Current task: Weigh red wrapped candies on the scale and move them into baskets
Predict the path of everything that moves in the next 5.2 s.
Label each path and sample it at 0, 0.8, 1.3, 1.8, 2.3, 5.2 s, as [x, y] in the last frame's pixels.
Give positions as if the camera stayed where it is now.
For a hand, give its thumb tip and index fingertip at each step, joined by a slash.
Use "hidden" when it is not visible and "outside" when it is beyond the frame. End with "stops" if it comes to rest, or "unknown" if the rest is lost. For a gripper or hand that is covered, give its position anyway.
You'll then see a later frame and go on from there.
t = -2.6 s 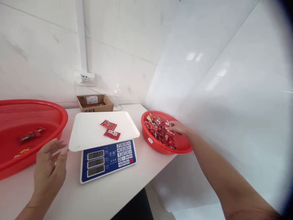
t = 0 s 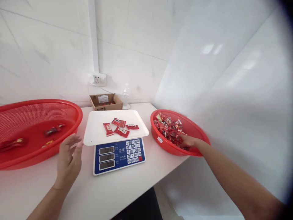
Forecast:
red candy packet with gold lettering: hidden hidden [182, 131] [128, 122] [119, 128] [119, 127]

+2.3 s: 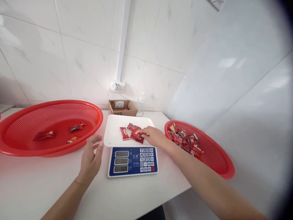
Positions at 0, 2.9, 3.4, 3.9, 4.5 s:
small red and orange candy: hidden hidden hidden [199, 145] [145, 138]
right hand: [143, 135]/[138, 133] [203, 161]/[192, 153] unknown

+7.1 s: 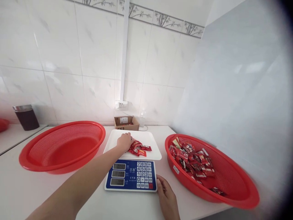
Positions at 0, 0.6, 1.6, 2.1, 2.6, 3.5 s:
slim dark red candy: [146, 148] [146, 148] [137, 135] [135, 149] [135, 141] [137, 148]
small red and orange candy: [142, 153] [142, 153] [142, 153] [139, 148] [139, 144] [138, 153]
left hand: [135, 139]/[131, 138] [100, 129]/[97, 126] [138, 138]/[135, 136] [140, 155]/[138, 144] [137, 144]/[135, 142] [136, 155]/[136, 150]

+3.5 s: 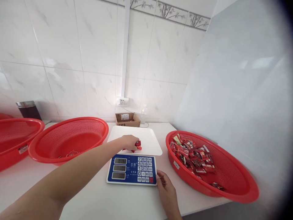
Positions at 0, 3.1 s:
left hand: [137, 150]/[137, 146] [98, 151]/[100, 148]
right hand: [157, 175]/[155, 172] [172, 134]/[171, 128]

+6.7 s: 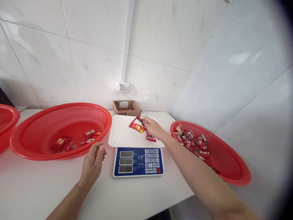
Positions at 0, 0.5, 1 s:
right hand: [143, 121]/[139, 122] [143, 126]/[143, 121] [141, 131]/[136, 127]

